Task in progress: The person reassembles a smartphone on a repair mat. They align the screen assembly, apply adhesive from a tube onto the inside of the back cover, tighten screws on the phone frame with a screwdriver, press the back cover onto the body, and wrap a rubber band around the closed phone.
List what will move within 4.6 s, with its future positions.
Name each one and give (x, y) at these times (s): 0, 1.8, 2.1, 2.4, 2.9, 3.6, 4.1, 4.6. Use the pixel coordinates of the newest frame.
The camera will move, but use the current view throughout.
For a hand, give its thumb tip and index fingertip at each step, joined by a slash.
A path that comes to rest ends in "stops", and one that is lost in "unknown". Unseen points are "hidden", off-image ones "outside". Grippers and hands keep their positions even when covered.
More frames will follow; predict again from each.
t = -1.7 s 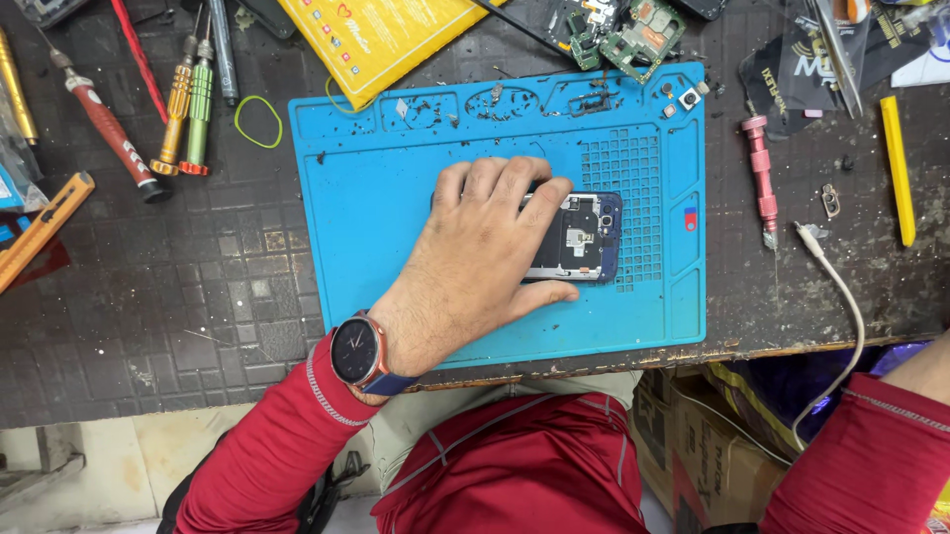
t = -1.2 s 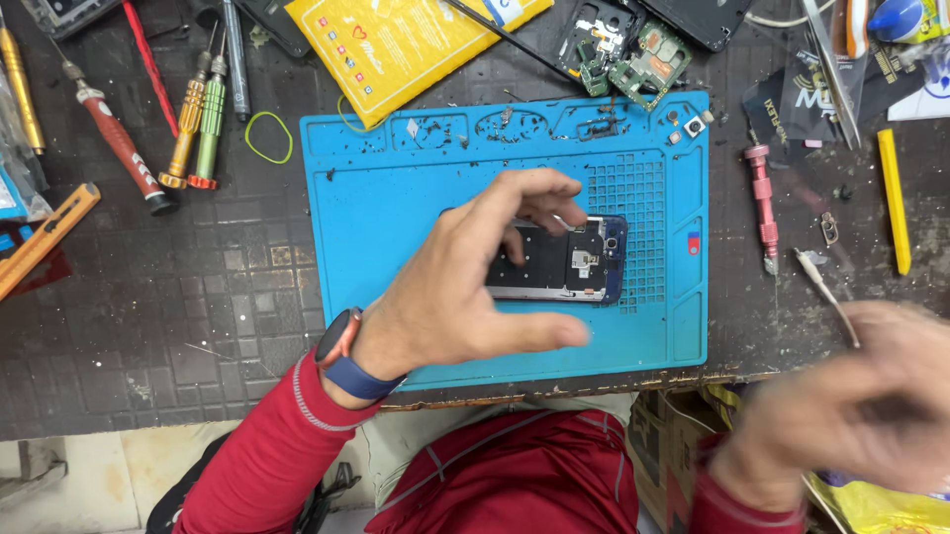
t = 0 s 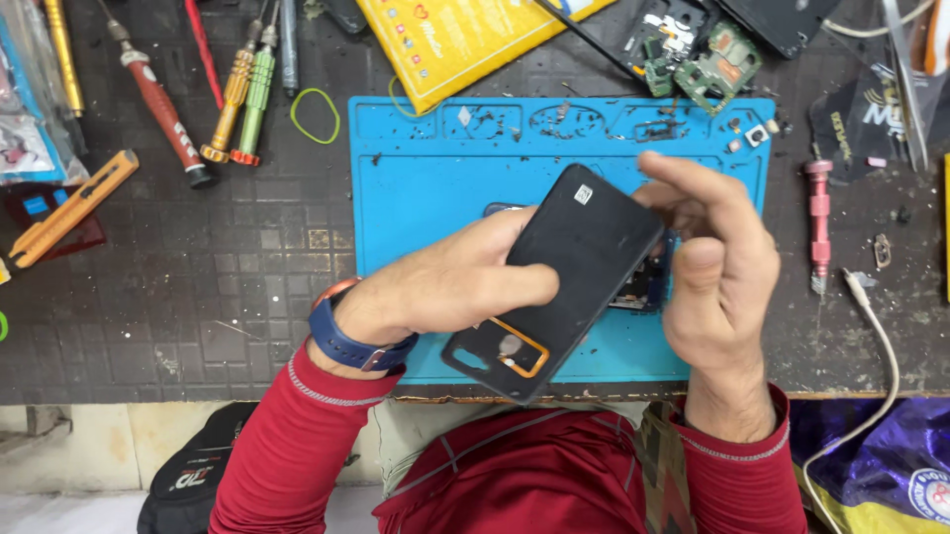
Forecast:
black phone back cover: (555, 282) (388, 115) (402, 152) (513, 217) (537, 241) (465, 258) (515, 281) (518, 194)
adhesive tube: hidden hidden hidden (853, 130) (686, 165) (860, 129) (858, 122) (749, 261)
small black tube cap: hidden hidden hidden (718, 163) (627, 144) (468, 110) (474, 89) (474, 89)
left hand: (552, 284)/(604, 263) (298, 89)/(331, 71) (347, 83)/(408, 28) (514, 135)/(499, 56) (579, 192)/(558, 196) (478, 137)/(484, 180) (532, 228)/(530, 145) (491, 149)/(595, 149)

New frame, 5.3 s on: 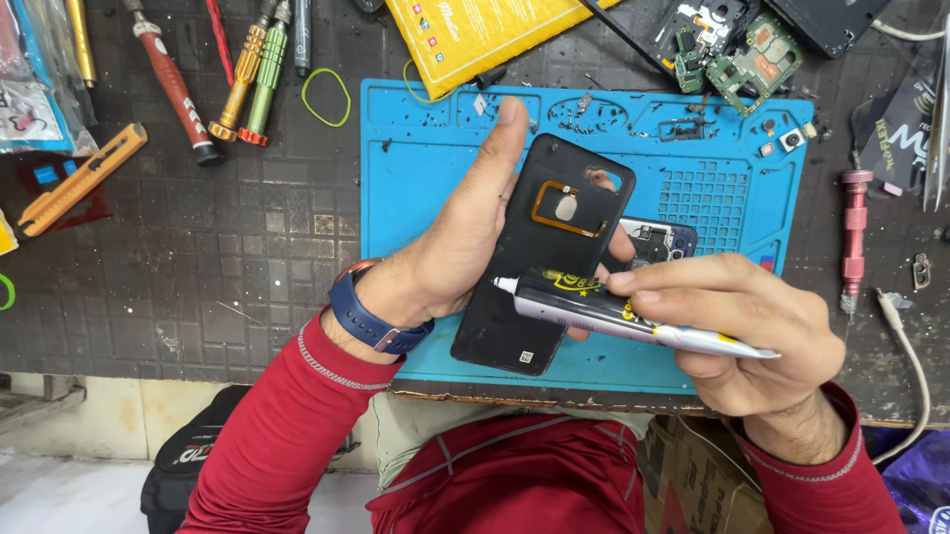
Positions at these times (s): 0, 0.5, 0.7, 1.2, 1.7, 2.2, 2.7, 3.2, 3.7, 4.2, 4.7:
black phone back cover: (543, 255) (541, 260) (542, 264) (540, 270) (540, 250) (534, 238) (454, 156) (401, 150) stops
adhesive tube: (631, 316) (628, 316) (643, 307) (692, 258) (605, 345) (585, 368) (646, 360) (633, 340) (676, 333) (672, 305) (698, 294)
left hand: (495, 104)/(618, 191) (477, 102)/(630, 220) (471, 104)/(624, 203) (480, 110)/(627, 215) (456, 101)/(619, 194) (437, 83)/(605, 173) (260, 103)/(438, 69) (196, 151)/(351, 56) (195, 159)/(345, 66) (190, 157)/(341, 62) (197, 160)/(355, 61)
right hand: (692, 349)/(651, 288) (679, 324)/(657, 289) (686, 317)/(672, 281) (729, 297)/(735, 248) (628, 358)/(615, 330) (615, 378)/(607, 346) (689, 384)/(678, 342) (675, 344)/(671, 323) (709, 346)/(729, 311) (695, 347)/(722, 303) (736, 333)/(753, 284)

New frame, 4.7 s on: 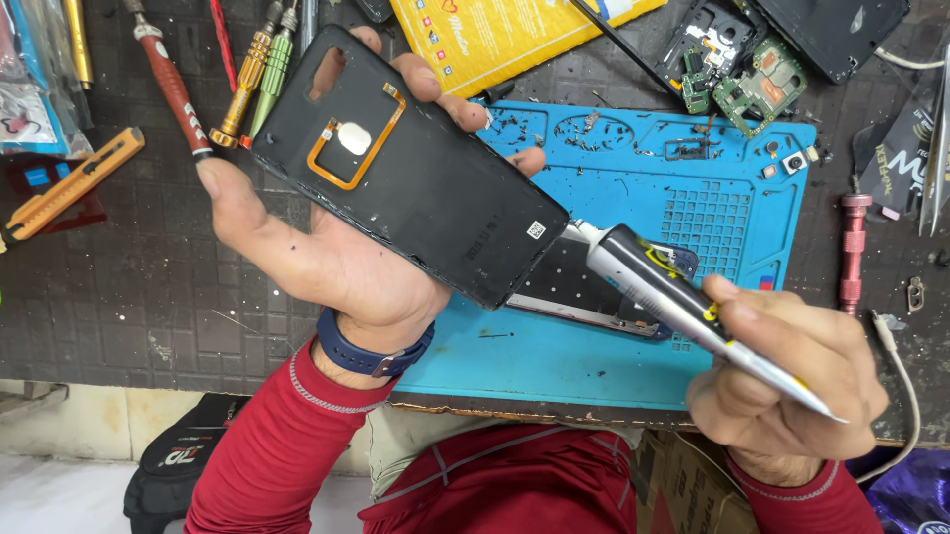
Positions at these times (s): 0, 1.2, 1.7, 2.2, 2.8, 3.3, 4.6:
black phone back cover: (410, 168) (498, 218) (504, 224) (510, 236) (509, 242) (514, 252) (532, 273)
adhesive tube: (702, 317) (654, 356) (664, 339) (673, 331) (702, 298) (726, 298) (768, 299)
left hand: (204, 175)/(367, 78) (459, 78)/(583, 135) (463, 97)/(586, 152) (490, 105)/(592, 170) (504, 114)/(591, 178) (513, 127)/(600, 192) (533, 165)/(618, 215)
right hand: (740, 358)/(757, 309) (673, 370)/(675, 337) (684, 335)/(683, 310) (707, 324)/(706, 300) (734, 319)/(735, 284) (784, 308)/(787, 265) (851, 366)/(856, 275)

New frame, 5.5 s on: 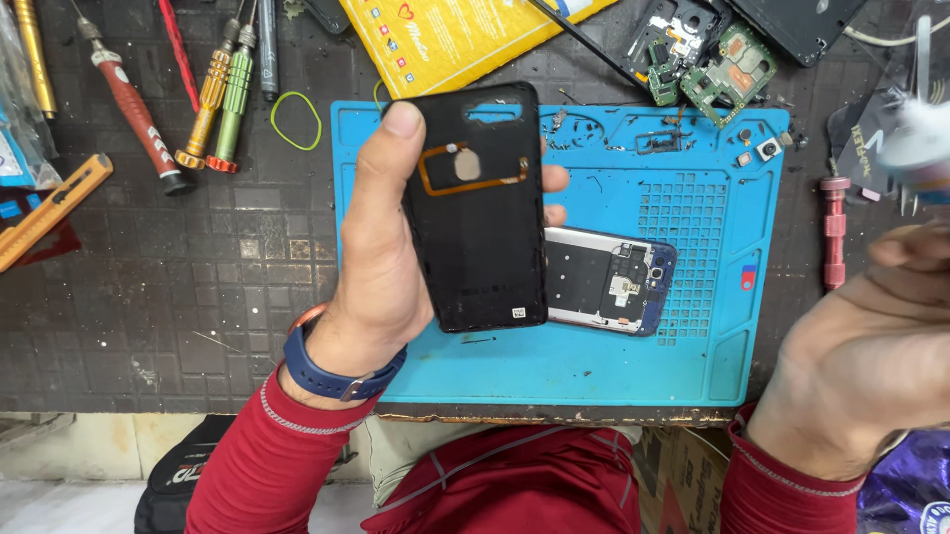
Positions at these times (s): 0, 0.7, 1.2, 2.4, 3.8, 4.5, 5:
black phone back cover: (475, 208) (444, 203) (373, 194) (283, 180) (518, 273) (527, 289) (556, 305)
adhesive tube: (920, 145) hidden hidden hidden (828, 241) (796, 249) (654, 305)
left hand: (395, 103)/(512, 129) (311, 85)/(441, 98) (266, 81)/(361, 92) (184, 80)/(237, 98) (435, 154)/(575, 130) (405, 140)/(563, 151) (447, 206)/(612, 179)
right hand: outside/(888, 207) outside/(899, 194) outside/(902, 200) outside/(910, 196) (918, 291)/(885, 210) (863, 308)/(840, 238) (704, 354)/(710, 283)

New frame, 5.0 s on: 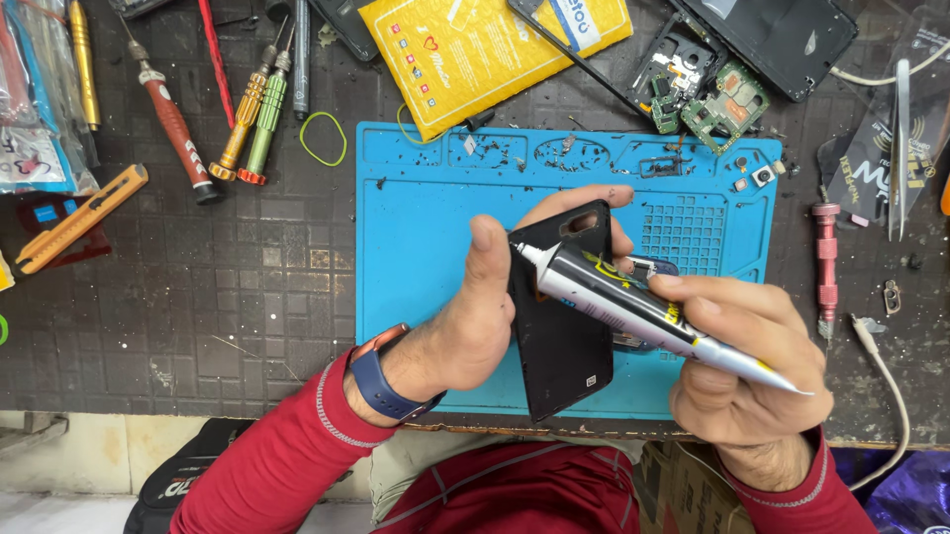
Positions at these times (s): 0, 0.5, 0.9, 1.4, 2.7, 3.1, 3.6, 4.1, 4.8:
black phone back cover: (564, 314) (564, 313) (561, 302) (560, 298) (537, 339) (536, 333) (540, 318) (532, 306) (473, 249)
adhesive tube: (656, 317) (660, 328) (684, 313) (706, 299) (686, 325) (662, 344) (623, 406) (611, 424) (709, 420)
left hand: (468, 218)/(617, 199) (466, 237)/(622, 189) (465, 245)/(611, 189) (468, 249)/(617, 173) (429, 171)/(650, 248) (440, 171)/(635, 246) (435, 176)/(624, 229) (410, 169)/(613, 203) (249, 177)/(488, 153)
right hand: (703, 364)/(709, 298) (702, 371)/(715, 310) (721, 358)/(737, 296) (749, 354)/(772, 293) (738, 366)/(744, 304) (702, 375)/(704, 323) (673, 410)/(664, 372) (643, 428)/(636, 408) (748, 451)/(733, 392)

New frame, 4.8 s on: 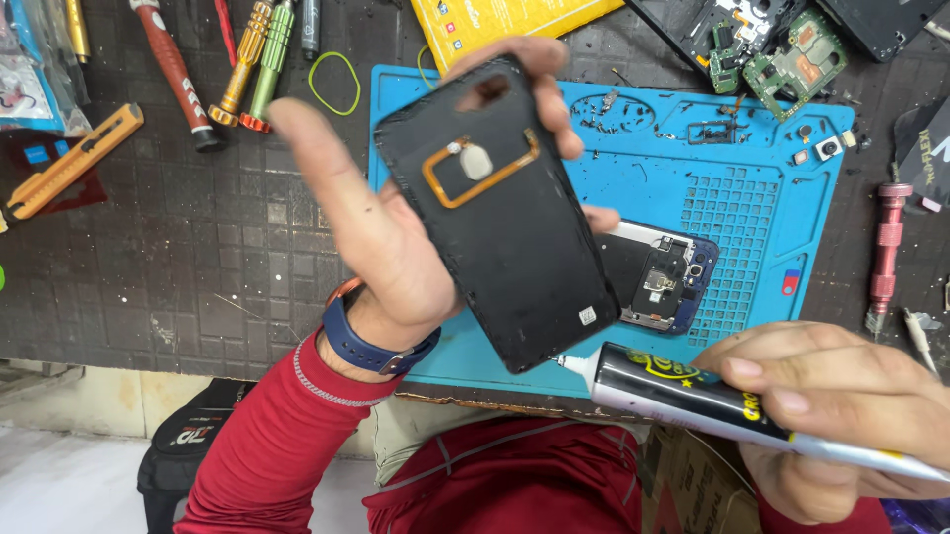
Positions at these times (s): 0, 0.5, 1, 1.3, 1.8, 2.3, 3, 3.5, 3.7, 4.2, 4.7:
black phone back cover: (497, 214) (450, 190) (450, 194) (374, 175) (260, 152) hidden hidden hidden hidden hidden hidden
adhesive tube: (750, 417) (730, 393) (741, 382) outside hidden hidden hidden hidden hidden hidden hidden
pink screwdriver: (885, 254) (885, 254) (885, 254) (885, 254) (885, 254) (885, 254) (877, 239) (886, 153) (780, 131) (753, 129) (902, 287)
left hand: (249, 118)/(521, 103) (170, 158)/(403, 79) (161, 176)/(400, 95) (61, 165)/(283, 63) (1, 169)/(164, 44) unknown
right hand: (793, 454)/(781, 389) (786, 414)/(770, 363) (841, 438)/(818, 360) outside/(924, 305) outside outside (862, 251)/(893, 255) (861, 147)/(889, 146) (761, 129)/(796, 106) (733, 128)/(767, 105) (861, 274)/outside

